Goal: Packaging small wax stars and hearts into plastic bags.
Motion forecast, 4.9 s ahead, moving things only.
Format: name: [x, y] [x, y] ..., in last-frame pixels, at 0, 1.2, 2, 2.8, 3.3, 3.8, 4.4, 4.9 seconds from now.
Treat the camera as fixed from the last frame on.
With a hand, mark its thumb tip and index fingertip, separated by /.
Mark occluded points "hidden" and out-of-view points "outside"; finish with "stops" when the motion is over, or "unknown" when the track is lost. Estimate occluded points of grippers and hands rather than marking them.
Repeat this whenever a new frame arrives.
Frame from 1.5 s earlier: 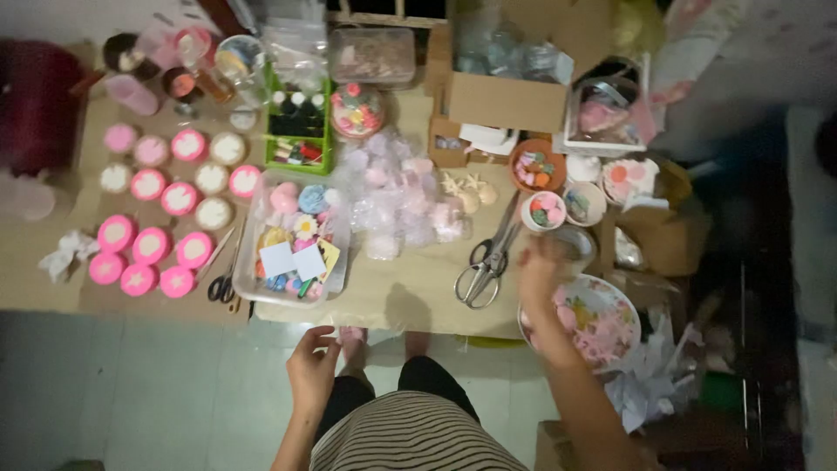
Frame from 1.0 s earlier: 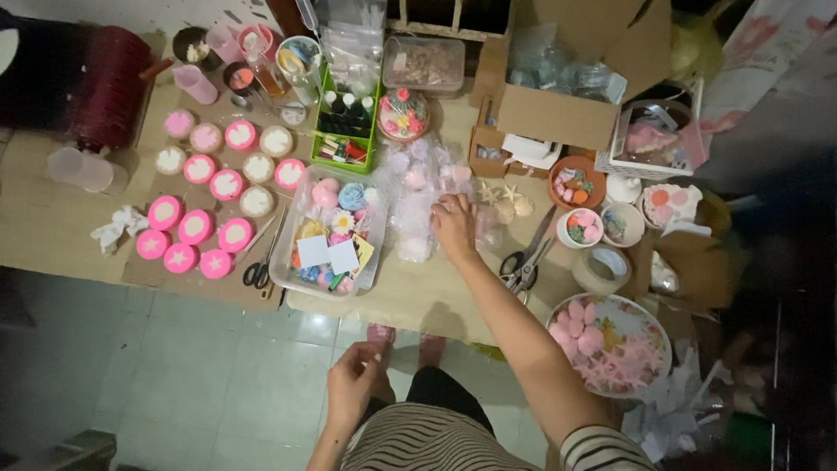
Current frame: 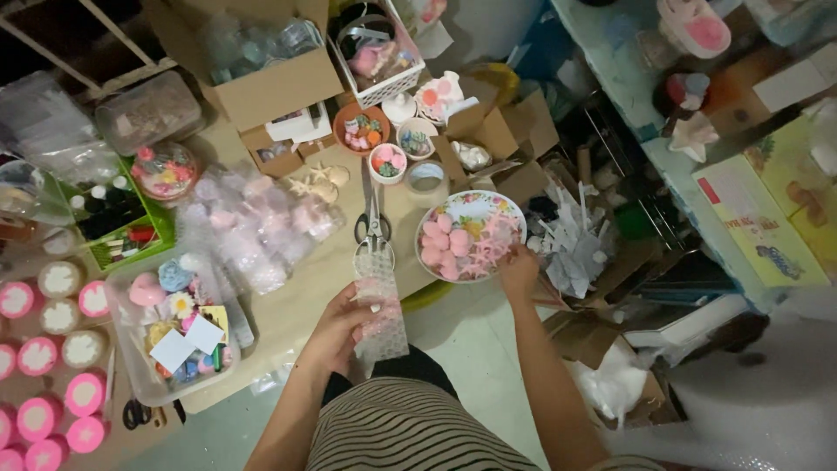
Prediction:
clear bubble wrap strip: [379, 306] [373, 280] [321, 285] [318, 318] [308, 329] [300, 313] [303, 305] [336, 279]
pink wax star: hidden [384, 277] [322, 285] [318, 304] [305, 311] [298, 301] [303, 302] [337, 279]
left hand: [375, 315]/[378, 286] [372, 305]/[366, 255] [325, 317]/[319, 255] [319, 320]/[321, 281] [306, 325]/[317, 279] [299, 305]/[315, 274] [298, 317]/[313, 284] [324, 285]/[328, 272]
right hand: [507, 254]/[512, 247] [408, 282]/[410, 268] [341, 291]/[345, 275] [327, 271]/[326, 223] [334, 322]/[317, 316] [315, 351]/[309, 341] [313, 307]/[313, 297] [424, 275]/[428, 278]

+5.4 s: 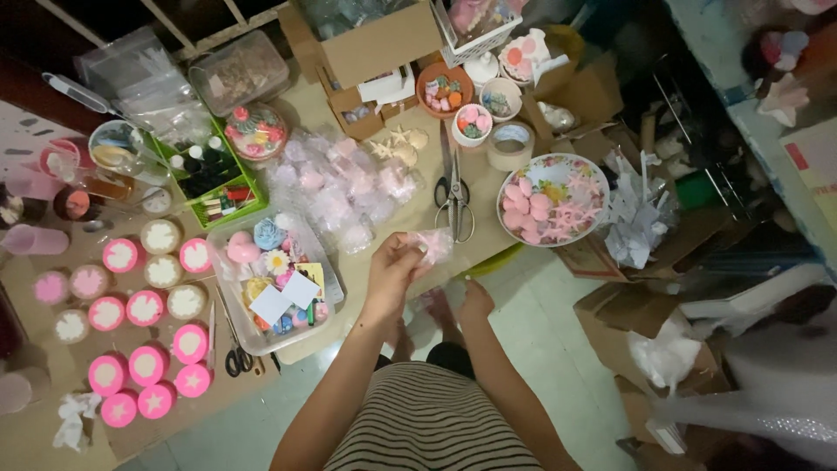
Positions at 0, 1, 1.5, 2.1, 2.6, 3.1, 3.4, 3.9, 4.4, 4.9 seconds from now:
clear bubble wrap strip: [430, 246] [490, 279] [491, 281] [498, 282] [493, 285] [479, 302] [451, 277] [419, 167] stops
pink wax star: [432, 246] [490, 279] [491, 281] [495, 279] [492, 284] [479, 298] [450, 273] [419, 167] stops
left hand: [421, 251]/[420, 241] [468, 271]/[488, 245] [471, 275]/[493, 250] [490, 294]/[502, 262] [485, 299]/[487, 269] [472, 310]/[472, 287] [449, 288]/[438, 266] [341, 257]/[326, 246] [321, 273]/[311, 265] [349, 238]/[367, 240]
right hand: [470, 278]/[470, 277] [522, 294]/[525, 275] [508, 289]/[519, 259] [521, 268]/[524, 255] [501, 255]/[501, 252] [481, 281]/[461, 272] [473, 266]/[466, 250] [424, 161]/[425, 159] [355, 173]/[360, 158] [383, 161]/[385, 155]

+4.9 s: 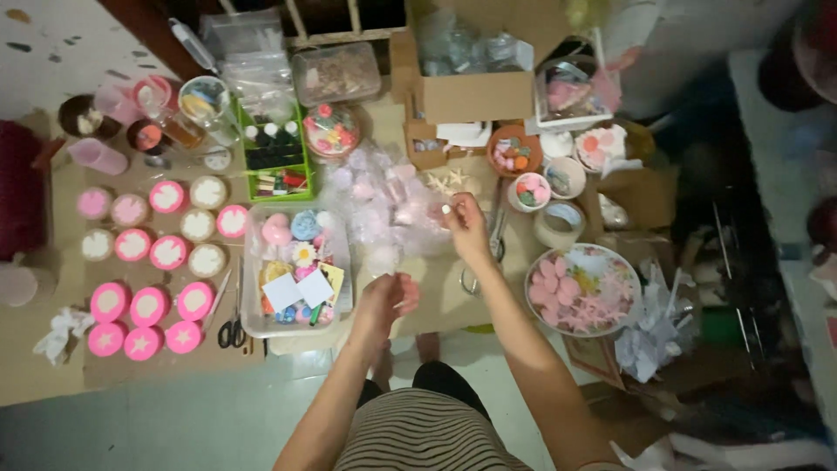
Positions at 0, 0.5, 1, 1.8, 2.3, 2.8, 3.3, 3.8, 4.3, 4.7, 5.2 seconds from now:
clear bubble wrap strip: [429, 225] [486, 300] [509, 316] [532, 310] [547, 329] [528, 324] [513, 339] [485, 353] [495, 329] [494, 333] [484, 315]
pink wax star: hidden hidden hidden [629, 320] [553, 334] [530, 328] [515, 333] [488, 337] [496, 326] [493, 332] [486, 315]
left hand: [390, 271]/[405, 278] [472, 300]/[484, 293] [508, 330]/[513, 302] [521, 343]/[542, 298] [540, 372]/[563, 304] [516, 361]/[536, 302] [508, 349]/[528, 319] [481, 340]/[501, 310] [485, 336]/[509, 310] [483, 344]/[509, 312] [472, 313]/[477, 304]
right hand: [445, 209]/[449, 204] [511, 330]/[506, 316] [609, 324]/[629, 314] [622, 334]/[650, 319] [558, 354]/[581, 337] [537, 349]/[556, 330] [555, 307]/[564, 270] [509, 358]/[508, 349] [503, 356]/[504, 353] [508, 339]/[513, 332] [508, 310]/[512, 295]

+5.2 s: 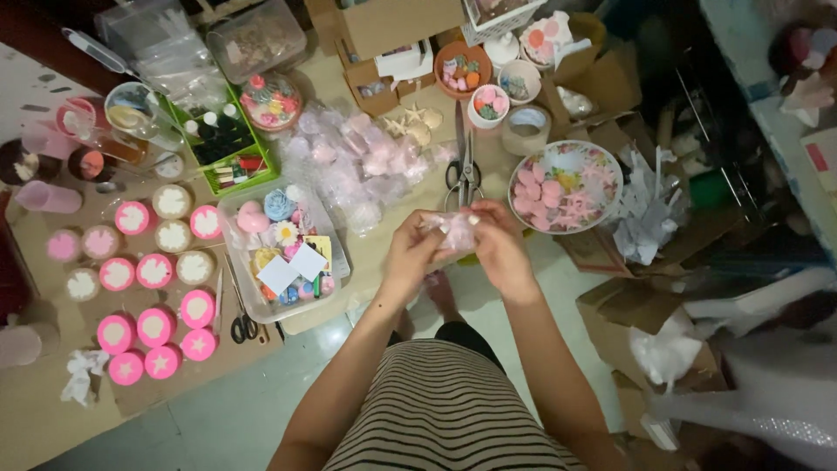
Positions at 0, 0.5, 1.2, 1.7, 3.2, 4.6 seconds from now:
clear bubble wrap strip: [456, 232] [425, 224] [443, 229] [472, 251] [468, 273] hidden
pink wax star: [458, 232] [426, 224] [443, 229] [472, 249] [465, 270] hidden
left hand: [443, 232]/[446, 223] [415, 223]/[416, 213] [424, 220]/[435, 210] [456, 237]/[468, 226] [463, 284]/[444, 232] [340, 264]/[337, 261]
right hand: [478, 221]/[479, 206] [452, 268]/[438, 265] [490, 296]/[492, 287] [494, 263]/[501, 243] [476, 240]/[478, 237] [402, 148]/[397, 143]

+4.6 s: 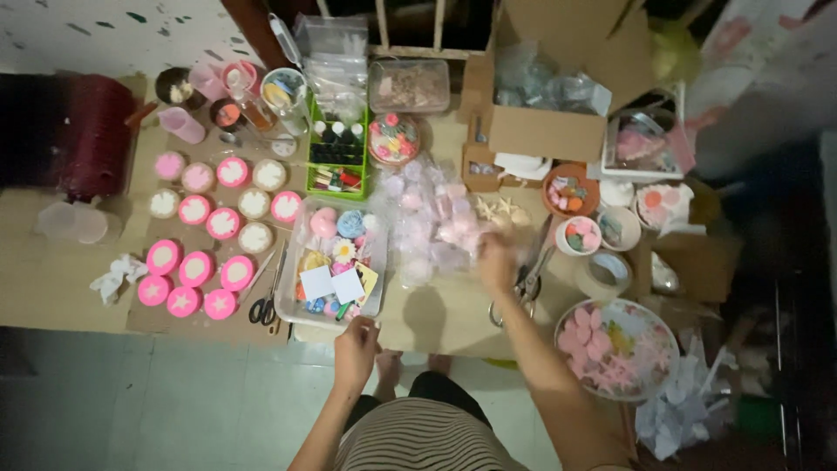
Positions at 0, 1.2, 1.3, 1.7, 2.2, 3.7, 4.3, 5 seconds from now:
clear bubble wrap strip: hidden [455, 360] [451, 359] [470, 374] [480, 376] [524, 402] [509, 408] [506, 425]
round pink wax piece: hidden hidden hidden hidden [606, 352] [529, 396] [523, 399] [518, 402]
left hand: [377, 328]/[376, 322] [454, 339]/[461, 320] [456, 338]/[458, 324] [472, 354]/[477, 341] [480, 368]/[487, 351] [502, 422]/[543, 374] [510, 418]/[527, 381] [498, 403]/[524, 386]
right hand: [484, 244]/[482, 238] [468, 395]/[475, 376] [512, 387]/[514, 376] [603, 369]/[615, 367] [596, 352]/[617, 339] [537, 409]/[550, 390] [557, 389]/[578, 342] [532, 456]/[523, 440]

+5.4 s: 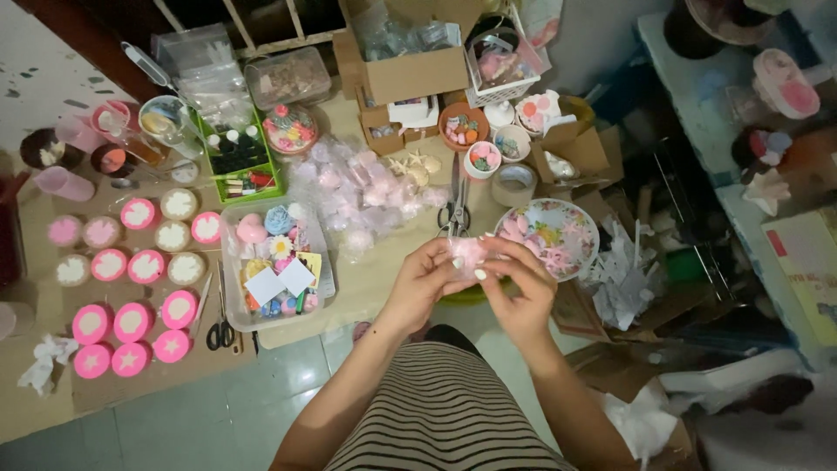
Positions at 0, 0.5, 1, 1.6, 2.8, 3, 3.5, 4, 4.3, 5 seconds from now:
clear bubble wrap strip: [466, 258] [463, 257] [412, 256] [360, 242] [450, 266] [449, 263] [449, 263] [450, 288] [446, 310] hidden
round pink wax piece: [466, 255] [463, 255] [412, 256] [361, 242] [450, 263] [449, 262] [448, 261] [451, 285] [449, 310] hidden
left hand: [457, 265]/[466, 248] [450, 268]/[460, 249] [401, 258]/[403, 251] [351, 245]/[353, 237] [438, 259]/[450, 251] [435, 257]/[448, 250] [450, 283]/[448, 252] [449, 305]/[443, 280] [441, 323]/[432, 282] [352, 280]/[342, 259]
right hand: [484, 270]/[485, 261] [475, 261]/[481, 253] [453, 311]/[452, 318] [419, 307]/[418, 304] [468, 278]/[476, 257] [465, 267]/[475, 248] [471, 256]/[476, 241] [460, 265]/[458, 258] [448, 292]/[439, 272] [381, 190]/[378, 185]

